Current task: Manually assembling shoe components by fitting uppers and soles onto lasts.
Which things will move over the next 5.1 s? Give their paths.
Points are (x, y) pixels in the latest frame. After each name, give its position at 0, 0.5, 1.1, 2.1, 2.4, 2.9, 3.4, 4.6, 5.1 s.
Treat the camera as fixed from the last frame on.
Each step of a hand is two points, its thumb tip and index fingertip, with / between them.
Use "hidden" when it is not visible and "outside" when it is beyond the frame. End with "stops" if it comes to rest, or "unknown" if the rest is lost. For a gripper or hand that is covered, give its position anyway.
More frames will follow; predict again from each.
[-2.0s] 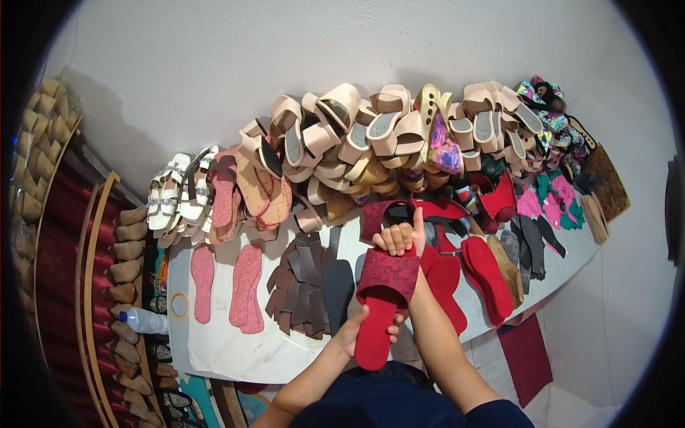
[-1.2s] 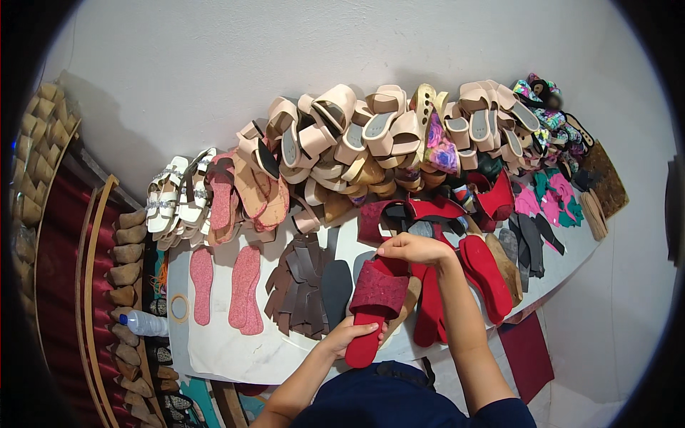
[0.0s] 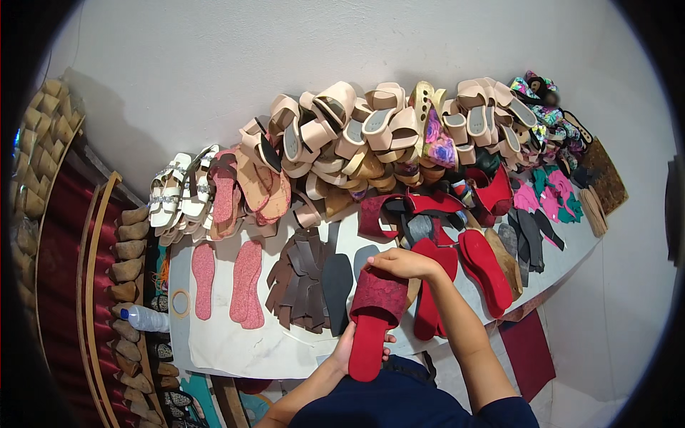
red slide sandal with maroon strap: (374, 318) (373, 319) (374, 317) (370, 293) (361, 286) (351, 282) (329, 271) (322, 279) (293, 316)
multicolored block heel: hidden hidden hidden hidden hidden hidden hidden (366, 301) (342, 356)
left hand: (351, 315)/(388, 326) (356, 315)/(392, 323) (357, 308)/(392, 324) (369, 318)/(374, 312) (359, 309)/(363, 304) (351, 303)/(351, 289) (328, 291)/(327, 279) (323, 301)/(323, 288) (301, 338)/(300, 325)
right hand: (369, 261)/(368, 271) (369, 253)/(355, 259) (366, 256)/(379, 266) (361, 237)/(377, 244) (350, 233)/(365, 241) (351, 221)/(360, 235) (396, 236)/(398, 236) (385, 314)/(376, 298) (355, 366)/(339, 355)

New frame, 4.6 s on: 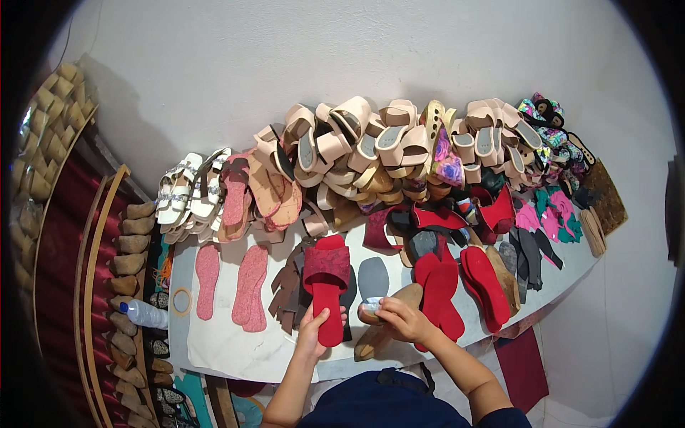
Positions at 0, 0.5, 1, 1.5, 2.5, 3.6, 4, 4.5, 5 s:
red slide sandal with maroon strap: (327, 287) (297, 322) (296, 346) (299, 336) (336, 334) (331, 327) (333, 327) (334, 329) (362, 332)
multicolored block heel: (370, 310) (343, 362) (337, 368) (334, 371) hidden hidden hidden hidden hidden
wooden shoe last: (387, 323) (387, 323) (387, 323) (382, 316) (399, 314) stops
left hand: (327, 309)/(328, 296) (303, 343)/(303, 331) (302, 367)/(302, 354) (300, 359)/(303, 345) (335, 354)/(338, 344) (334, 358)/(331, 350) (337, 358)/(331, 352) (337, 360)/(327, 354) (362, 363)/(355, 355)
right hand: (387, 323)/(380, 308) (354, 373)/(339, 362) (335, 376)/(339, 358) (381, 327)/(370, 312) (349, 286)/(343, 282) (335, 284)/(329, 278) (334, 283)/(328, 278) (357, 320)/(355, 314) (366, 356)/(370, 340)

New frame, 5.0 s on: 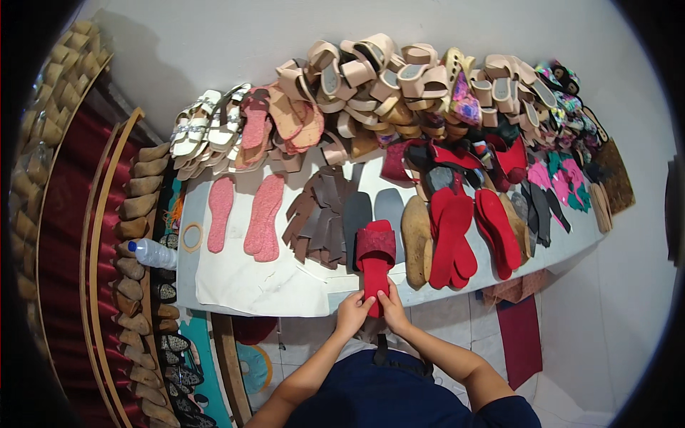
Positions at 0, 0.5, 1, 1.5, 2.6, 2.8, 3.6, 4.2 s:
red slide sandal with maroon strap: (376, 265) (375, 266) (380, 266) (380, 268) (379, 267) (379, 268) (379, 277) (303, 294)
left hand: (374, 298)/(367, 290) (369, 299)/(366, 290) (370, 299)/(368, 290) (370, 305)/(366, 292) (374, 306)/(366, 292) (379, 301)/(373, 294) (371, 317)/(371, 305) (327, 333)/(323, 323)
right hand: (379, 291)/(382, 275) (386, 296)/(386, 287) (388, 297)/(390, 290) (385, 309)/(389, 289) (379, 305)/(388, 288) (381, 303)/(386, 288) (425, 254)/(400, 254) (307, 256)/(295, 256)

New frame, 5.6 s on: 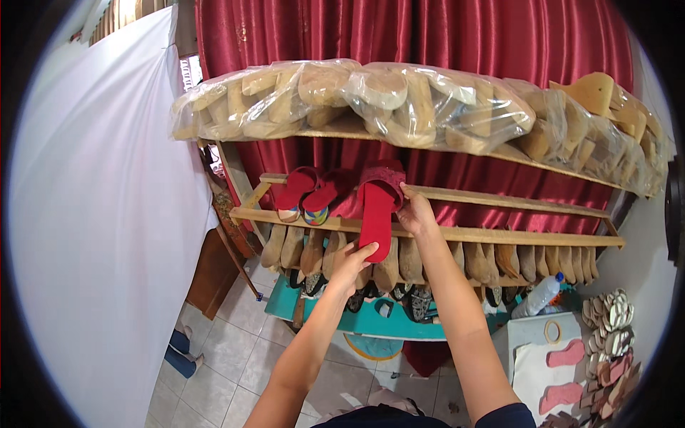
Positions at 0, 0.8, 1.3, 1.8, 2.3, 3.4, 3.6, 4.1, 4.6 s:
red slide sandal with maroon strap: (378, 210) (369, 193) (370, 197) (372, 195) (374, 196) (376, 212) hidden hidden hidden
multicolored block heel: hidden (366, 226) (376, 229) (366, 226) (371, 224) (382, 228) hidden hidden hidden
left hand: (374, 244)/(373, 240) (365, 208)/(353, 210) (372, 211)/(354, 209) (382, 218)/(352, 206) (374, 224)/(354, 209) (488, 420)/(495, 415) outside unknown
right hand: (403, 181)/(395, 180) (383, 173)/(378, 172) (384, 186)/(382, 185) (386, 186)/(381, 185) (392, 199)/(386, 196) (491, 426)/(496, 421) outside unknown

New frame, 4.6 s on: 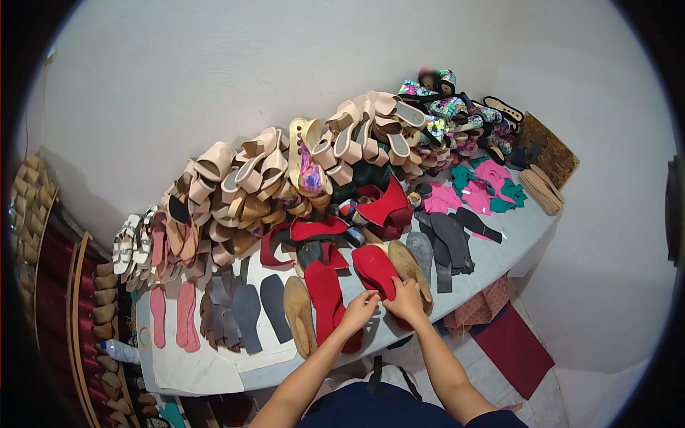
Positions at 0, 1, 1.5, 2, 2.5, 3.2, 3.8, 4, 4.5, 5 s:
red insole: (380, 278) (385, 274) (382, 280) (367, 272) (369, 284) (372, 283) (368, 274) (379, 275) (409, 277) (424, 294)
wooden shoe last: (410, 271) (410, 271) (410, 271) (410, 271) (413, 272) (385, 277) (388, 280) (405, 279) (419, 273) (429, 272)
maroon strap upper with red lining: (385, 205) (385, 205) (385, 205) (385, 205) (385, 205) (385, 205) (377, 210) (377, 203) (417, 238) (424, 247)
left hand: (378, 294)/(379, 291) (386, 291)/(379, 275) (375, 298)/(372, 284) (355, 260)/(377, 264) (340, 274)/(378, 275) (354, 268)/(378, 260) (356, 268)/(393, 265) (376, 262)/(412, 262) (402, 260)/(428, 261) (420, 259)/(438, 263)
right hand: (385, 301)/(395, 277) (394, 292)/(397, 276) (397, 275)/(401, 278) (392, 295)/(389, 273) (419, 277)/(419, 259) (396, 286)/(394, 261) (396, 192)/(398, 191) (389, 192)/(386, 189) (438, 228)/(430, 224) (442, 244)/(439, 235)

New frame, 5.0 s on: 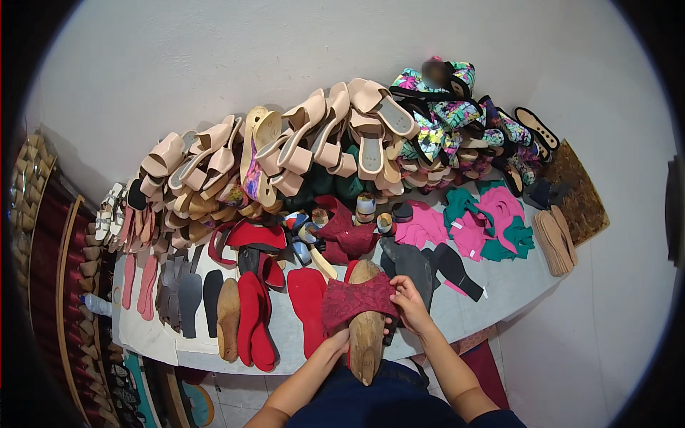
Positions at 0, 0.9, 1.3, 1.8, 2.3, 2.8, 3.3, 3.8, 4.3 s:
left hand: (360, 304)/(385, 312) (354, 297)/(383, 309) (348, 297)/(374, 297) (353, 300)/(383, 309) (364, 307)/(388, 319) (355, 311)/(377, 316) (356, 316)/(386, 329) (349, 319)/(384, 334) (314, 275)/(342, 281)
right hand: (389, 298)/(390, 285) (373, 285)/(384, 260) (377, 295)/(390, 267) (387, 295)/(399, 264) (383, 273)/(377, 255) (366, 274)/(358, 264) (382, 273)/(375, 264) (378, 272)/(371, 262) (374, 272)/(367, 261)

